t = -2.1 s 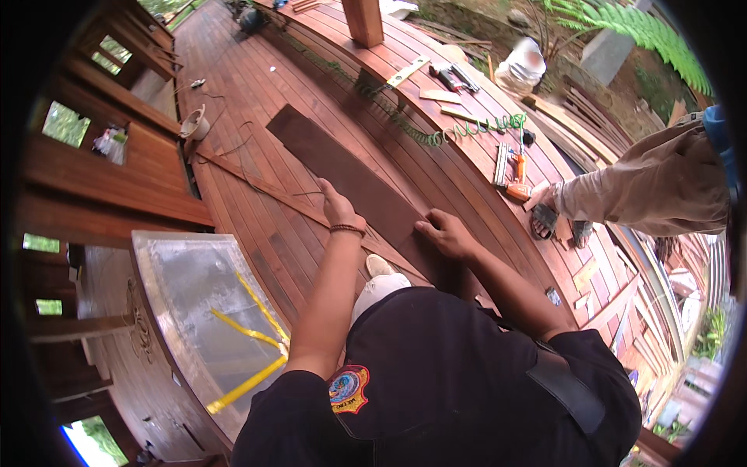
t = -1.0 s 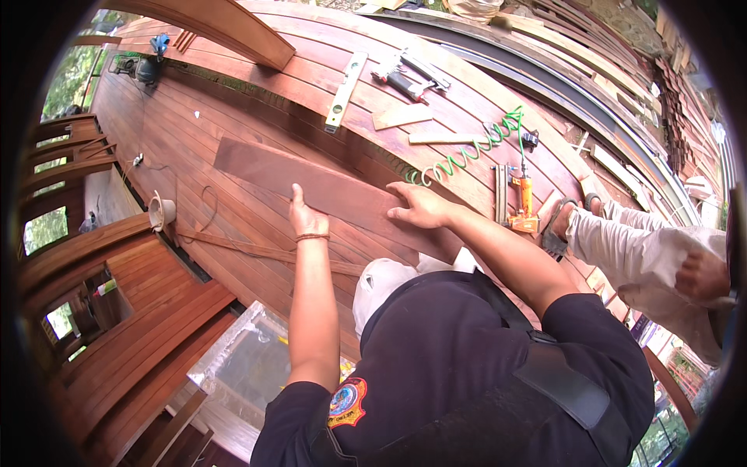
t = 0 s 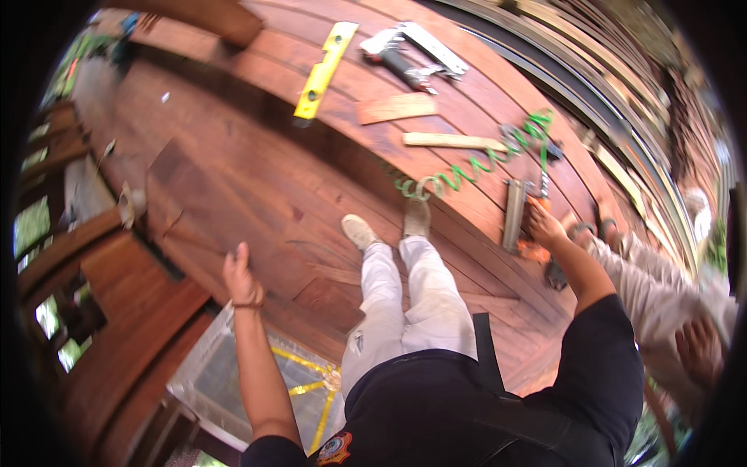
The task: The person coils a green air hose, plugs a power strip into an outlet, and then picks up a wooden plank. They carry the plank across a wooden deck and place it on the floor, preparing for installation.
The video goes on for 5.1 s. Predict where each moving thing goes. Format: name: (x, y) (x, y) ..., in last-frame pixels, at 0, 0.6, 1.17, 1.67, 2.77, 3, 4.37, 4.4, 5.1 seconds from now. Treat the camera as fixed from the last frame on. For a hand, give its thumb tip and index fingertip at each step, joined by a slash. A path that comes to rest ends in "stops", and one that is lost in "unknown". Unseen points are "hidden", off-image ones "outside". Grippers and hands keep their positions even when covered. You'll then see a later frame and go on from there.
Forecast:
dark brown wooden planks held together: (239, 233) (221, 250) (218, 256) (210, 268) (212, 315) (248, 327) (108, 180) (107, 178) (54, 157)
orange pneumatic nail gun: (532, 231) (449, 232) (190, 232) (189, 231) (524, 210) (520, 203) hidden hidden hidden
left hand: (238, 244)/(242, 240) (213, 258)/(217, 255) (219, 271)/(218, 266) (207, 281)/(209, 274) (216, 329)/(208, 321) (260, 341)/(250, 339) (108, 184)/(110, 192) (107, 182)/(109, 190) (48, 168)/(50, 169)
right hand: (536, 233)/(534, 222) (473, 266)/(473, 231) (227, 295)/(213, 261) (228, 294)/(197, 255) (509, 229)/(535, 214) (504, 221)/(531, 210) (108, 81)/(112, 79) (94, 81)/(98, 79) unknown

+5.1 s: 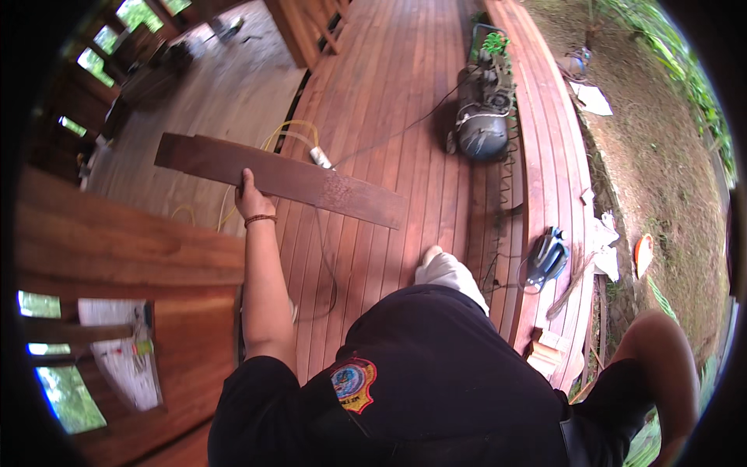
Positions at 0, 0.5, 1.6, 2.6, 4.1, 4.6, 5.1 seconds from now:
dark brown wooden planks held together: (280, 176) (369, 66) (396, 12) (398, 7) outside (493, 26) (499, 143)
left hand: (245, 168)/(247, 168) (335, 53)/(337, 59) outside/(386, 1) outside outside (504, 17)/(507, 28) (513, 136)/(513, 148)
right hand: outside outside (495, 48)/(496, 52) (474, 56)/(471, 63) (440, 22)/(447, 33) outside unknown

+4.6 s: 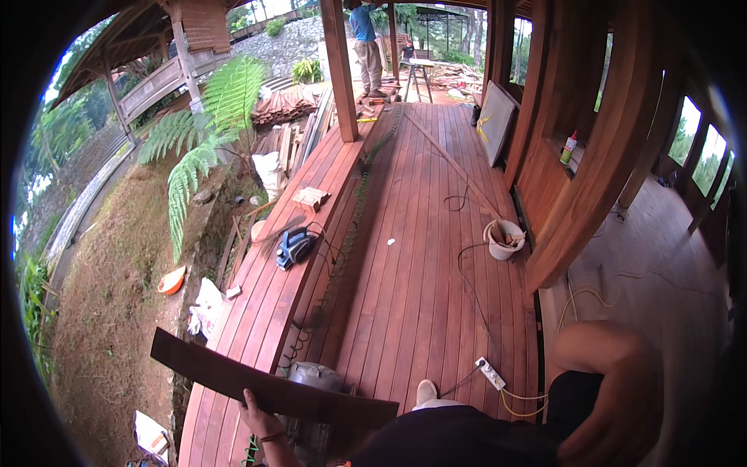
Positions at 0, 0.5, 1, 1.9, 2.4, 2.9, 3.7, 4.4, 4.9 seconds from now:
dark brown wooden planks held together: (268, 392) (350, 213) (359, 145) (376, 78) (374, 77) (368, 81) (386, 91) (374, 76) (378, 78)
orange pneumatic nail gun: (366, 113) (366, 113) (366, 113) (366, 113) (366, 113) (366, 113) (374, 96) (384, 77) (382, 72)
left hand: (244, 393)/(248, 386) (340, 210)/(341, 210) (347, 138)/(347, 140) (378, 80)/(377, 81) (372, 76)/(370, 78) (365, 79)/(363, 81) (386, 89)/(386, 92) (376, 75)/(374, 77) (378, 77)/(377, 79)

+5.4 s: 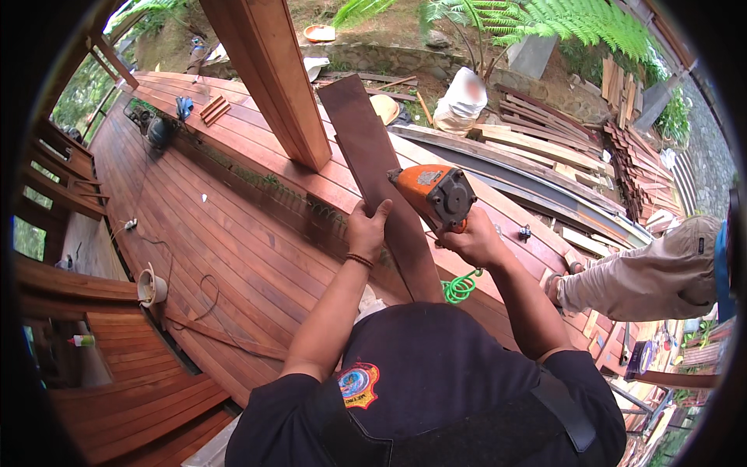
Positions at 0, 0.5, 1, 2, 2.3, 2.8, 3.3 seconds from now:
dark brown wooden planks held together: (382, 187) (393, 186) (303, 205) (385, 177) (418, 180) (396, 193) (305, 220)
orange pneumatic nail gun: (434, 194) (434, 175) (532, 253) (484, 283) (468, 282) (566, 302) (640, 345)
left hand: (389, 201)/(384, 199) (394, 201)/(392, 200) (253, 180)/(280, 175) (368, 175)/(380, 169) (411, 197)/(420, 191) (387, 199)/(396, 192) (303, 235)/(307, 228)
right hand: (442, 236)/(442, 227) (443, 217)/(446, 208) (517, 276)/(523, 268) (473, 314)/(483, 291) (463, 317)/(470, 289) (540, 332)/(548, 317) (634, 344)/(635, 339)

